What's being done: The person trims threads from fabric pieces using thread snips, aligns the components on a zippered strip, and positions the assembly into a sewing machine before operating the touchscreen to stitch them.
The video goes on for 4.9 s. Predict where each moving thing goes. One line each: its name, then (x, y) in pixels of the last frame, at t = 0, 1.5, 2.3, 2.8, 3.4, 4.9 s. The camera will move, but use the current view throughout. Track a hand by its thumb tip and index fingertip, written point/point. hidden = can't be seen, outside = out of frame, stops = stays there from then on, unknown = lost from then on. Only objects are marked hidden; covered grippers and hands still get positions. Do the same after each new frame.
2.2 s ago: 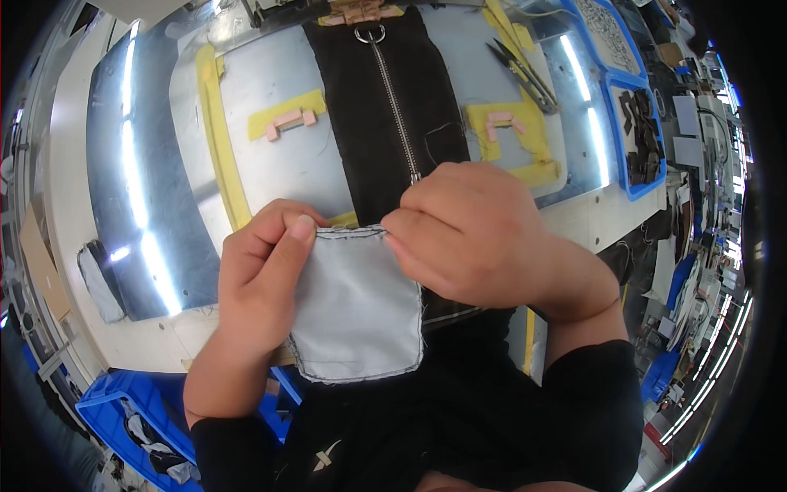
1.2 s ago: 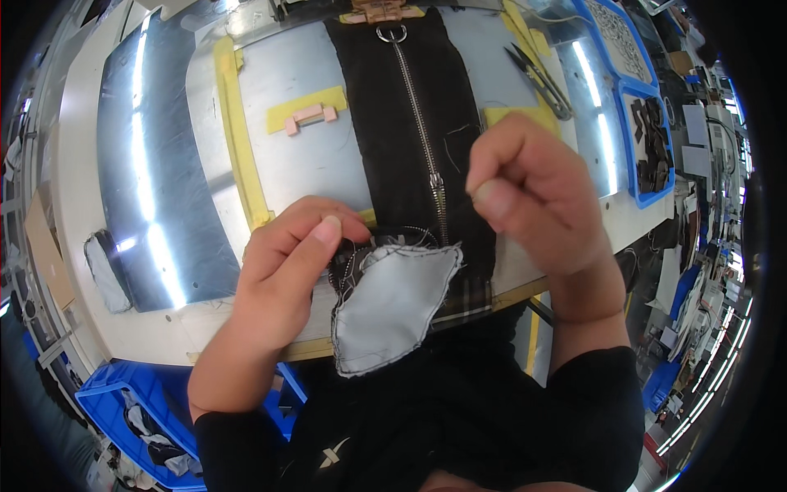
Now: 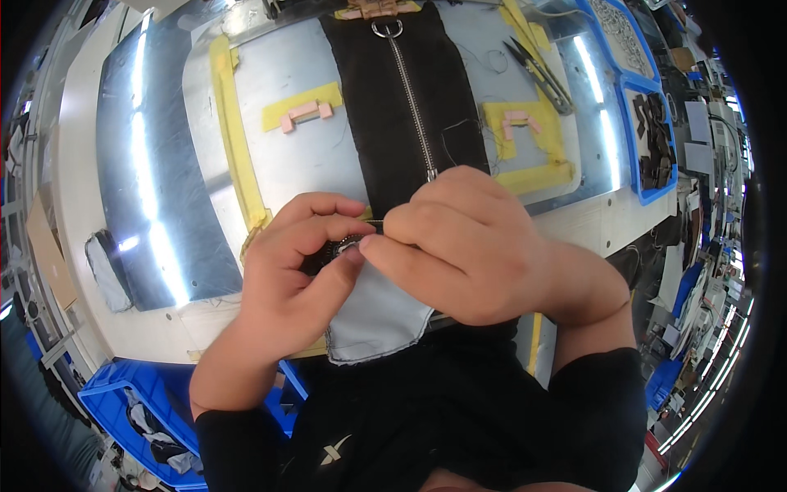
gray-lined zippered pouch: (375, 305) (382, 300) (388, 292) (393, 297) (404, 252) (377, 260)
gray thread snips: (541, 76) (541, 76) (541, 76) (541, 76) (522, 61) (389, 215)
left hand: (353, 254)/(365, 232) (362, 257)/(363, 245) (346, 257)/(354, 246) (351, 260)/(363, 244) (319, 214)/(338, 200) (319, 227)/(342, 212)
right hand: (400, 254)/(401, 248) (420, 258)/(402, 233) (449, 167)/(450, 161) (397, 248)/(381, 231) (525, 72)/(526, 68) (399, 230)/(385, 194)

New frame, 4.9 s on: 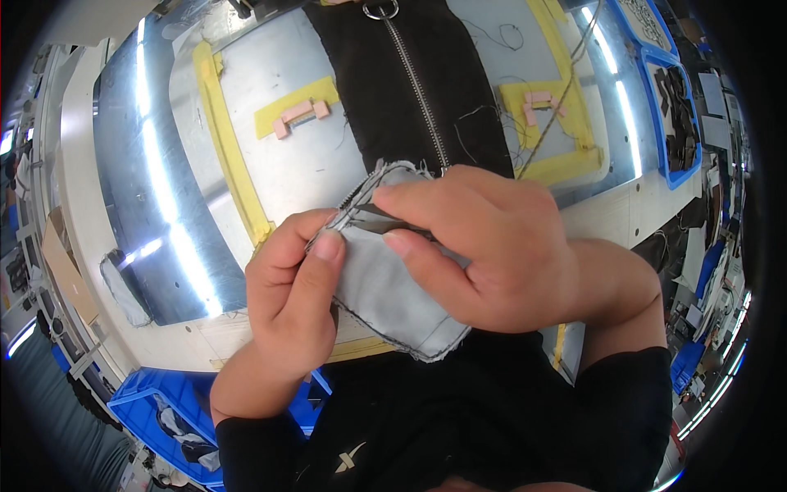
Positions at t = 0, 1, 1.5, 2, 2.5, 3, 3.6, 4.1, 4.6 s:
gray-lined zippered pouch: (391, 271) (390, 292) (387, 290) (388, 296) (386, 295) (386, 296) (396, 314) (396, 317) (411, 308)
gray thread snips: (400, 225) (416, 225) (403, 239) (402, 236) (401, 240) (403, 228) (404, 291) (405, 297) (466, 194)
left hand: (326, 239)/(350, 220) (326, 243)/(345, 222) (332, 247)/(346, 231) (326, 243)/(344, 230) (327, 242)/(344, 231) (330, 246)/(349, 232) (354, 254)/(368, 248) (363, 262)/(376, 257) (340, 251)/(360, 238)
right hand: (413, 238)/(393, 201) (418, 241)/(405, 193) (414, 252)/(395, 204) (418, 250)/(404, 202) (415, 253)/(403, 207) (415, 241)/(403, 197) (432, 255)/(406, 225) (436, 259)/(417, 227) (433, 222)/(458, 177)

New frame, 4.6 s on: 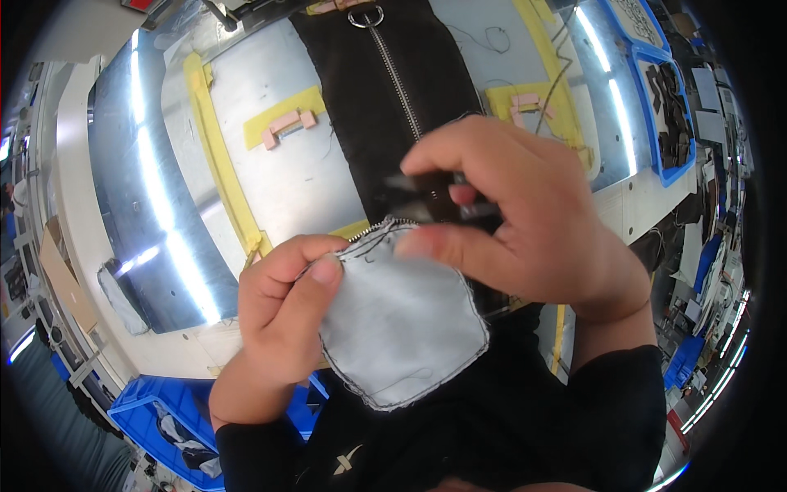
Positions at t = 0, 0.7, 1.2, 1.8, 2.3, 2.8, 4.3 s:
gray-lined zippered pouch: (400, 314) (387, 261) (369, 262) (368, 263) (365, 264) (373, 263) (385, 270)
gray thread snips: (449, 200) (514, 133) (364, 241) (363, 251) (379, 240) (405, 276) (462, 245)
left hand: (328, 259)/(348, 246) (323, 258)/(327, 244) (328, 260)/(330, 239) (324, 262)/(327, 240) (325, 261)/(331, 243) (347, 270)/(349, 245) (323, 283)/(344, 219)
right hand: (417, 229)/(441, 184) (492, 182)/(469, 76) (407, 268)/(396, 233) (410, 265)/(395, 227) (398, 258)/(389, 208) (402, 245)/(388, 217) (409, 216)/(396, 175)

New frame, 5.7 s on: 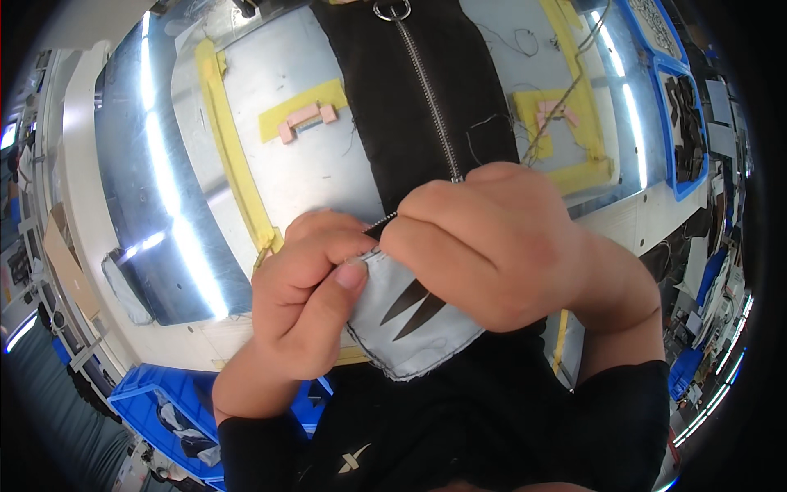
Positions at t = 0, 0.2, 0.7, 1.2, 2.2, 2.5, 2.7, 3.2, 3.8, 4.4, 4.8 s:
gray-lined zippered pouch: (401, 301) (411, 291) (411, 289) (416, 290) (396, 277) (394, 275) (395, 272) (395, 273) (398, 279) (402, 299) (415, 290)
gray thread snips: (428, 295) (484, 248) (495, 265) (503, 206) (461, 347) (456, 344) (455, 341) (465, 286) (461, 280) (446, 306) (493, 189)
left hand: (348, 273)/(369, 249) (344, 272)/(363, 248) (361, 270)/(367, 255) (366, 266)/(369, 258) (387, 311)/(375, 276) (386, 303)/(379, 278) (381, 298)/(378, 275) (374, 286)/(375, 274) (377, 279)/(378, 263) (378, 278)/(386, 264) (370, 270)/(370, 263)
right hand: (437, 255)/(416, 231) (453, 199)/(455, 184) (444, 241)/(436, 209) (431, 222)/(457, 189) (452, 288)/(433, 277) (448, 291)/(430, 280) (447, 285)/(428, 273) (444, 272)/(417, 253) (428, 285)/(416, 255) (430, 265)/(426, 253) (453, 198)/(449, 170)

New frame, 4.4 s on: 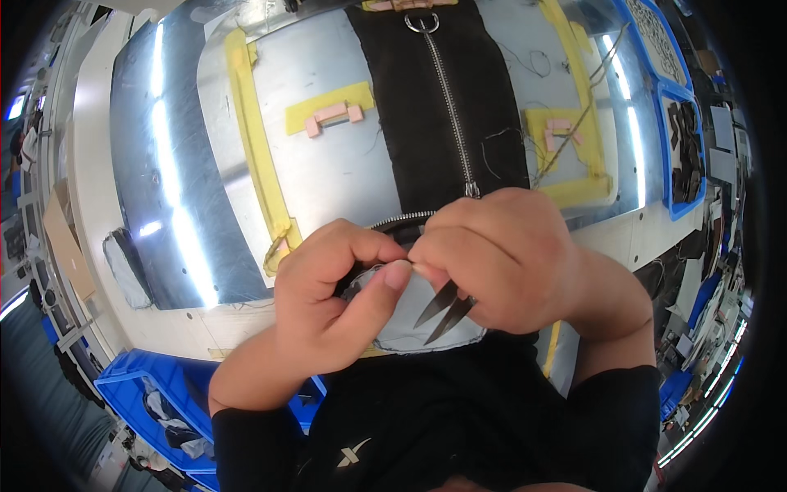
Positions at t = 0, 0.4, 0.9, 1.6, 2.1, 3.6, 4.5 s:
gray-lined zippered pouch: (412, 293) (423, 286) (425, 286) (422, 292) (409, 289) (427, 194) (334, 221)
gray thread snips: (451, 304) (502, 197) (554, 143) (594, 98) stops
left hand: (390, 272)/(398, 260) (382, 265)/(382, 258) (370, 256)/(371, 254) (389, 268)/(386, 254) (355, 326)/(359, 350) (389, 116)/(381, 113) (305, 111)/(292, 116)
right hand: (439, 263)/(437, 250) (466, 201)/(464, 176) (512, 119)/(514, 101) (430, 261)/(445, 252) (469, 313)/(465, 310) (452, 100)/(434, 42) unknown

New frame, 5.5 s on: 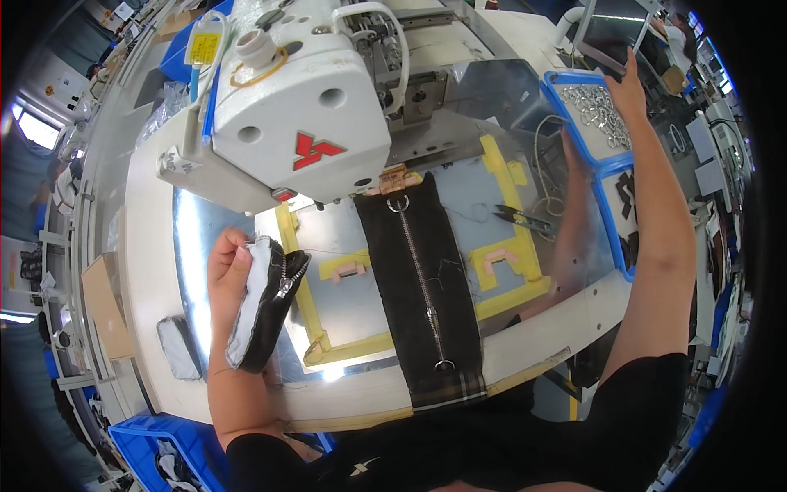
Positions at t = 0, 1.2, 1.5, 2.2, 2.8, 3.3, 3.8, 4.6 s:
gray-lined zippered pouch: (264, 301) (241, 236) (242, 229) stops
gray-lined zippered pouch: (180, 348) (180, 348) (172, 347) (154, 345) (366, 324) (422, 307) (418, 321) (420, 336)
gray thread snips: (525, 220) (525, 220) (525, 220) (537, 200) (562, 198) stops
left hand: (245, 245)/(246, 248) (192, 230)/(200, 232) (172, 287)/(153, 283) (135, 352)/(136, 347) (320, 312)/(319, 294) (380, 274)/(380, 266) (375, 279)/(380, 283) (387, 282)/(396, 283)
right hand: (609, 75)/(629, 46) (540, 186)/(542, 165) (457, 267)/(476, 255) (546, 212)/(546, 197) (443, 323)/(423, 260) (436, 266)/(433, 247) (418, 262)/(420, 263) (434, 290)/(420, 277)

